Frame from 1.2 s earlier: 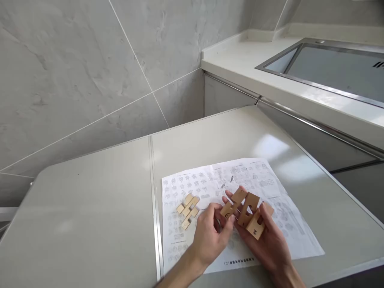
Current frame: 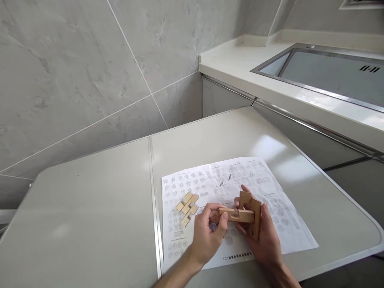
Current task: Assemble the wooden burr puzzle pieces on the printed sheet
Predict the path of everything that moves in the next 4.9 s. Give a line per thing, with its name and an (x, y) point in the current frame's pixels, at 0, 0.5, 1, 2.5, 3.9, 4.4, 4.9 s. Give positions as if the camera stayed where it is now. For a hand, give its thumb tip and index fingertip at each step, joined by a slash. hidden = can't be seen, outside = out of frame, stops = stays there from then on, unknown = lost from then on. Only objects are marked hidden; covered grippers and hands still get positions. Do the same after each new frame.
dark wooden notched slat: (236, 215) (236, 217) (236, 219) (227, 208) (224, 211) (225, 209) (228, 211)
dark wooden slotted slat: (245, 203) (246, 204) (246, 206) (240, 207) (230, 212) (228, 209) (232, 211)
dark wooden slotted slat marked 2: (255, 219) (256, 217) (257, 219) (264, 216) (255, 210) (258, 210) (263, 210)
left hand: (227, 213)/(229, 213) (229, 214)/(234, 212) (228, 215)/(234, 214) (216, 204)/(221, 207) (223, 211)/(221, 211) (222, 209)/(223, 210) (226, 214)/(227, 213)
right hand: (262, 202)/(244, 188) (260, 205)/(247, 191) (259, 207)/(246, 189) (251, 212)/(243, 191) (258, 202)/(246, 205) (265, 203)/(246, 200) (269, 205)/(249, 198)

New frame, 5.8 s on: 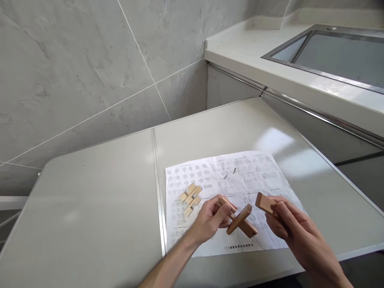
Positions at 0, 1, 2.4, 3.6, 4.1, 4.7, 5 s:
dark wooden notched slat: (238, 218) (230, 215) (234, 217) (250, 215) (267, 169) (266, 160) (262, 161)
dark wooden slotted slat: (239, 219) (227, 230) (233, 228) (242, 216) (269, 170) (265, 160) (262, 162)
dark wooden slotted slat marked 2: (269, 206) (243, 229) (244, 222) (253, 208) (272, 168) (269, 161) (265, 163)
left hand: (231, 204)/(232, 215) (228, 202)/(229, 220) (257, 259)/(237, 194) (258, 235)/(245, 202) (247, 222)/(246, 207) (230, 229)/(237, 227) (196, 221)/(202, 215)
right hand: (276, 201)/(265, 204) (248, 213)/(241, 223) (241, 208)/(233, 211) (259, 201)/(248, 203) (285, 176)/(282, 176) (273, 163)/(274, 162) (268, 166)/(269, 162)

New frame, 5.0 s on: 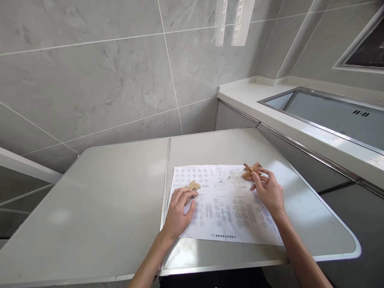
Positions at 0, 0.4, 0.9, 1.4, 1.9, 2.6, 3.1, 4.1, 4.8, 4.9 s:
light wooden notched block: (191, 196) (191, 196) (204, 202) (204, 202) (205, 208) (208, 207) (207, 211) (205, 211) (193, 203) (192, 202)
light wooden notched block: (194, 187) (192, 189) (199, 194) (199, 194) (194, 194) (202, 211) (208, 216) (209, 221) (195, 210) (195, 209)
light wooden notched block: (191, 185) (188, 185) (203, 188) stops
left hand: (193, 200)/(198, 197) (189, 201)/(183, 184) (206, 214)/(200, 188) (196, 192)/(200, 184) (192, 188)/(191, 188) (201, 194)/(204, 199) (208, 203)/(211, 204) (209, 217)/(211, 206) (200, 217)/(195, 197) (200, 216)/(194, 197)
right hand: (252, 172)/(256, 172) (263, 203)/(266, 197) (260, 211)/(258, 210) (215, 205)/(209, 200) (210, 208)/(213, 214) (215, 206)/(211, 211) (213, 203)/(214, 218) (211, 202)/(215, 216) (204, 194)/(206, 192) (204, 191)/(205, 193)

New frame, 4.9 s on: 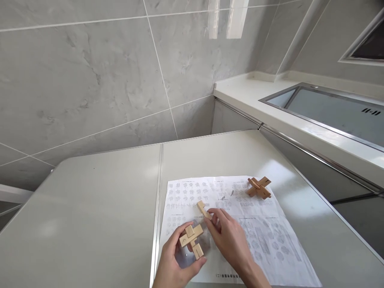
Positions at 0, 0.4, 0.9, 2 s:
light wooden notched block: (191, 235) (187, 229) (194, 236) (207, 246)
light wooden notched block: (195, 242) (190, 235) (198, 243) (212, 254)
light wooden notched block: (203, 210) (205, 234) (207, 239) (217, 248)
left hand: (203, 257)/(194, 226) (200, 243)/(190, 220) (209, 255)/(197, 223) (213, 267)/(214, 232)
right hand: (206, 217)/(207, 216) (209, 238)/(204, 238) (207, 243)/(202, 247) (222, 249)/(212, 247)

